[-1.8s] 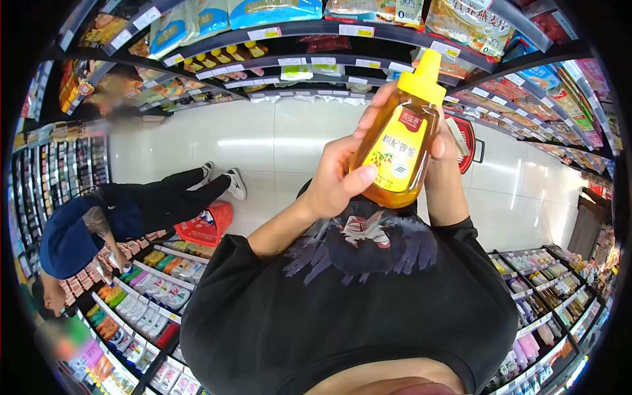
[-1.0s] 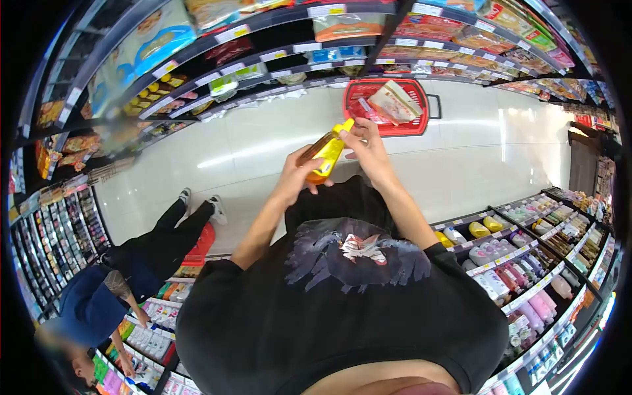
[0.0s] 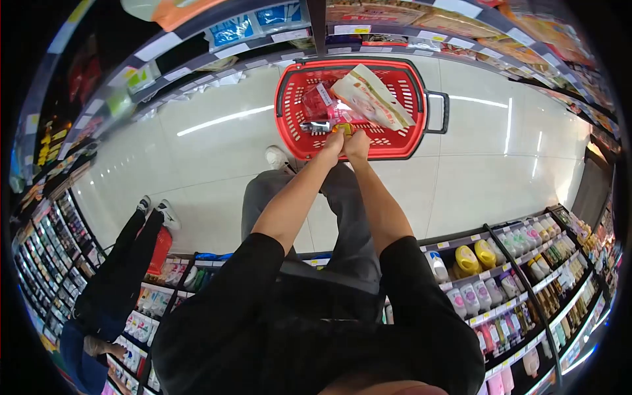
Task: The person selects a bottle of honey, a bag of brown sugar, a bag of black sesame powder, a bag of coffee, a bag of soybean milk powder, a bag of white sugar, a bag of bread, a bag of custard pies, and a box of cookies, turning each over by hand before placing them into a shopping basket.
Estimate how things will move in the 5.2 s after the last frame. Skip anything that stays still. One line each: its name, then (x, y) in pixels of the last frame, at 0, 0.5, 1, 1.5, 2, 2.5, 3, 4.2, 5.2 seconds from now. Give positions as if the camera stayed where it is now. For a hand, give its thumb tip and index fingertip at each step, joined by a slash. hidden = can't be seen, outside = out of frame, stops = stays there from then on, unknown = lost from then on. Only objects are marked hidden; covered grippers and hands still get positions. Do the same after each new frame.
brown sugar bag with red trim: (94, 80) (94, 80) (94, 80) (94, 80) (87, 95) (81, 112) (76, 129) hidden outside
left hand: (342, 128)/(345, 131) (346, 145)/(342, 144) (190, 233)/(197, 231) (113, 203)/(120, 198) (69, 113)/(71, 104) (78, 94)/(84, 86) (70, 144)/(78, 143) unknown
right hand: (342, 133)/(353, 135) (341, 151)/(347, 153) (387, 215)/(391, 222) (115, 155)/(126, 152) (68, 75)/(80, 61) (78, 68)/(88, 59) (64, 149)/(60, 147) unknown

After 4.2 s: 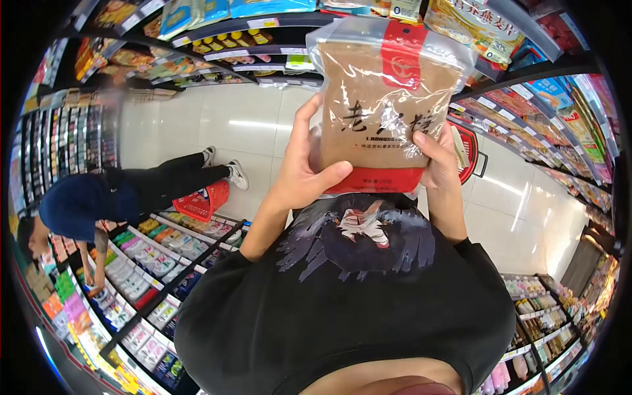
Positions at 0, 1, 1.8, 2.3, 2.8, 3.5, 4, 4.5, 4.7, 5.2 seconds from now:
brown sugar bag with red trim: (383, 109) (425, 209) (498, 201) (449, 164) (470, 183) (443, 165) (446, 167) (443, 164) (443, 164) hidden
left hand: (350, 162)/(323, 95) (351, 200)/(411, 201) (487, 214)/(475, 183) (450, 169)/(445, 167) (462, 190)/(468, 177) (432, 163)/(436, 157) (436, 175)/(438, 169) (433, 190)/(429, 188) (408, 195)/(405, 192) (332, 192)/(333, 192)
right hand: (415, 134)/(411, 99) (492, 262)/(504, 233) (504, 215)/(511, 186) (452, 194)/(457, 169) (483, 183)/(479, 176) (452, 171)/(449, 168) (453, 179)/(452, 179) (476, 190)/(477, 192) (479, 184)/(479, 189) (434, 168)/(433, 166)

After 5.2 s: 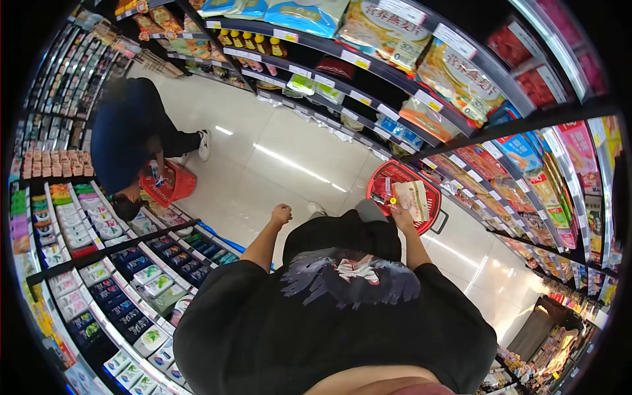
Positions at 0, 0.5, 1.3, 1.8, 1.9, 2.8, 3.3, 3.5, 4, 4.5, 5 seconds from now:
purple black sesame powder bag: hidden hidden hidden hidden hidden outside outside outside outside (153, 11) (219, 12)
left hand: (290, 208)/(292, 208) (282, 170)/(282, 172) (225, 104)/(227, 108) (226, 73)/(229, 76) (229, 68)/(232, 70) (151, 4)/(155, 3) outside outside (136, 4)/outside (136, 28)/(155, 15) (190, 17)/(213, 11)
right hand: (392, 210)/(393, 209) (377, 189)/(380, 191) (310, 153)/(313, 154) (289, 100)/(297, 99) (283, 88)/(291, 87) (176, 27)/(181, 23) outside outside (141, 5)/outside (138, 27)/(155, 11) (218, 30)/(242, 23)

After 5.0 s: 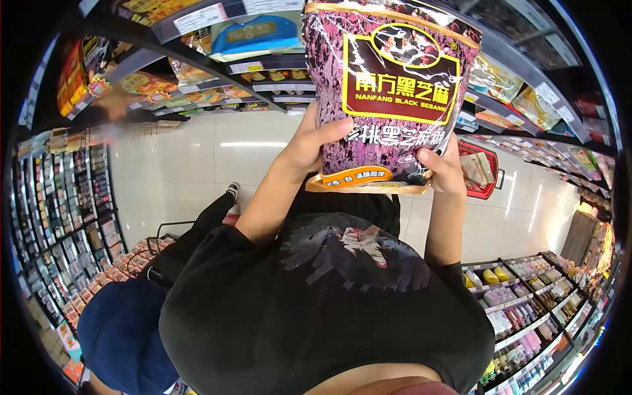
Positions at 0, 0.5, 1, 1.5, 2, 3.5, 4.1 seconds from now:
purple black sesame powder bag: (385, 99) (433, 121) (455, 170) (496, 183) (502, 162) (456, 170) (456, 170)
left hand: (347, 124)/(356, 87) (429, 200)/(418, 120) (451, 181)/(460, 176) (501, 210)/(492, 184) (515, 179)/(515, 171) (474, 194)/(472, 194) (446, 209)/(444, 209)
right hand: (419, 151)/(419, 113) (431, 166)/(449, 150) (499, 222)/(510, 203) (505, 216)/(512, 207) (549, 192)/(557, 182) (492, 202)/(491, 202) (491, 190)/(492, 190)

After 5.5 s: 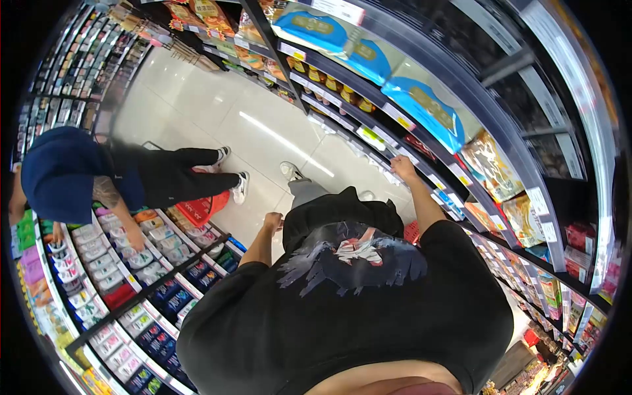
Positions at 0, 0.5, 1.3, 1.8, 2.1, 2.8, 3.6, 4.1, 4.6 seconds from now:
orange-brown coffee bag with cat: (213, 15) (213, 15) (213, 15) (212, 17) (208, 21) (193, 25) (267, 52) (321, 86) (425, 217)
left hand: (282, 214)/(284, 216) (239, 134)/(241, 135) (205, 58)/(211, 58) (197, 17)/(196, 14) (197, 23)/(197, 18) (191, 42)/(201, 28) (227, 69)/(258, 57) (265, 85)/(298, 79) (385, 216)/(400, 196)
right hand: (391, 161)/(392, 165) (354, 189)/(355, 191) (238, 49)/(245, 50) (224, 11)/(238, 6) (215, 21)/(221, 17) (189, 17)/(192, 7) (296, 43)/(305, 48) (294, 127)/(330, 119) (411, 253)/(430, 241)

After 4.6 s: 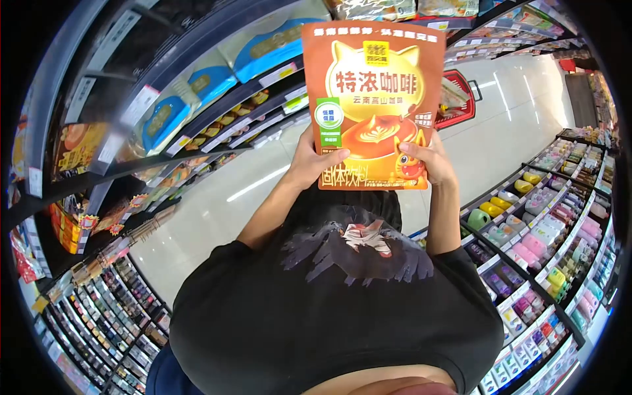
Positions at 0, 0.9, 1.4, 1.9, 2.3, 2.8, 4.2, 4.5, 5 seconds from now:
orange-brown coffee bag with cat: (373, 107) (454, 62) (472, 80) (465, 107) (445, 109) (428, 102) (428, 102) hidden hidden
left hand: (347, 150)/(340, 121) (455, 84)/(439, 68) (478, 96)/(473, 96) (463, 108)/(462, 113) (441, 111)/(442, 114) (445, 117)/(442, 119) (350, 189)/(348, 188) (315, 182)/(315, 182) (267, 192)/(271, 192)
right hand: (402, 142)/(404, 114) (604, 182)/(598, 182) (550, 92)/(533, 77) (480, 115)/(473, 118) (457, 112)/(454, 114) (463, 118)/(464, 121) (398, 125)/(402, 122) (351, 104)/(359, 104) (267, 100)/(269, 81)

